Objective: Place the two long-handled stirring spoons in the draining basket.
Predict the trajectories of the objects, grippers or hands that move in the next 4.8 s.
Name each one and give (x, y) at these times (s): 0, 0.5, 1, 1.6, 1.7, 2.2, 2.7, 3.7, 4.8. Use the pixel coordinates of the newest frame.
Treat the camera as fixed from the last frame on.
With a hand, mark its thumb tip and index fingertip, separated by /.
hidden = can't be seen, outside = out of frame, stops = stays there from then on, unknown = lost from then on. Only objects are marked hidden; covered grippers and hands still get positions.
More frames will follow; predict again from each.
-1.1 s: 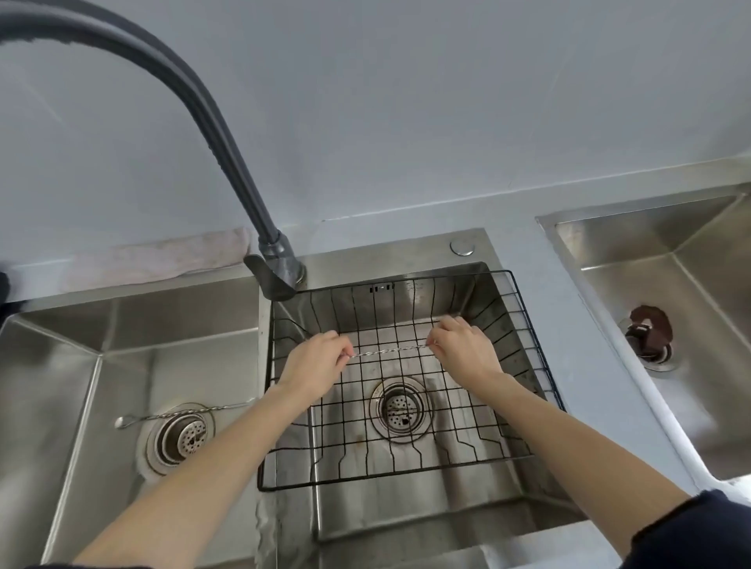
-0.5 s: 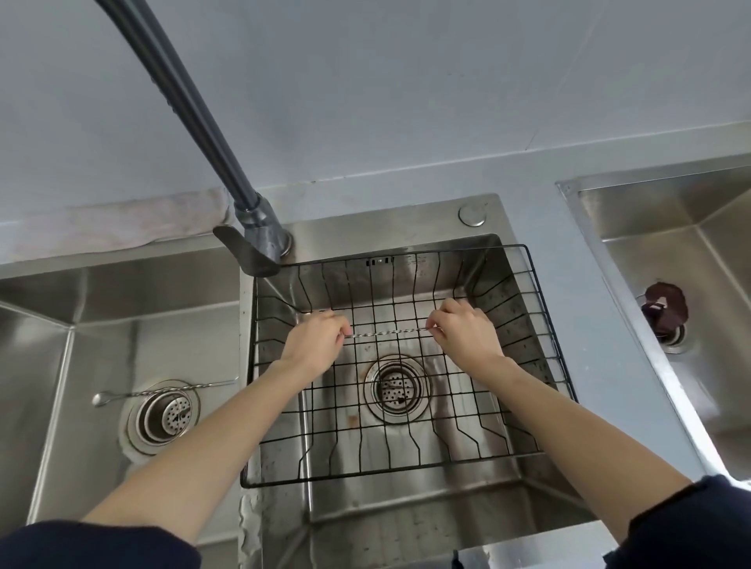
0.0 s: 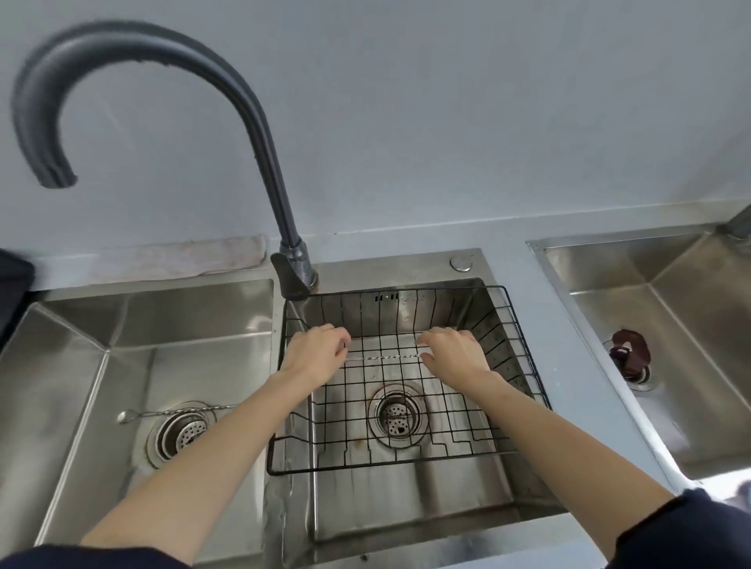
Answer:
long twisted metal stirring spoon: (183, 411) (183, 411) (183, 411) (183, 411) (183, 411) (192, 410) (191, 410) (164, 381) (403, 389)
left hand: (344, 342)/(349, 334) (249, 358)/(260, 345) (136, 396)/(149, 375) (135, 420)/(147, 401) (141, 422)/(153, 402) (162, 409)/(167, 399) (156, 403)/(164, 402) (111, 378)/(132, 367) (366, 388)/(371, 381)
right hand: (424, 349)/(414, 338) (322, 364)/(316, 346) (211, 382)/(211, 364) (208, 397)/(212, 391) (210, 400)/(215, 396) (229, 397)/(232, 393) (230, 404)/(230, 395) (230, 417)/(211, 399) (462, 379)/(447, 370)

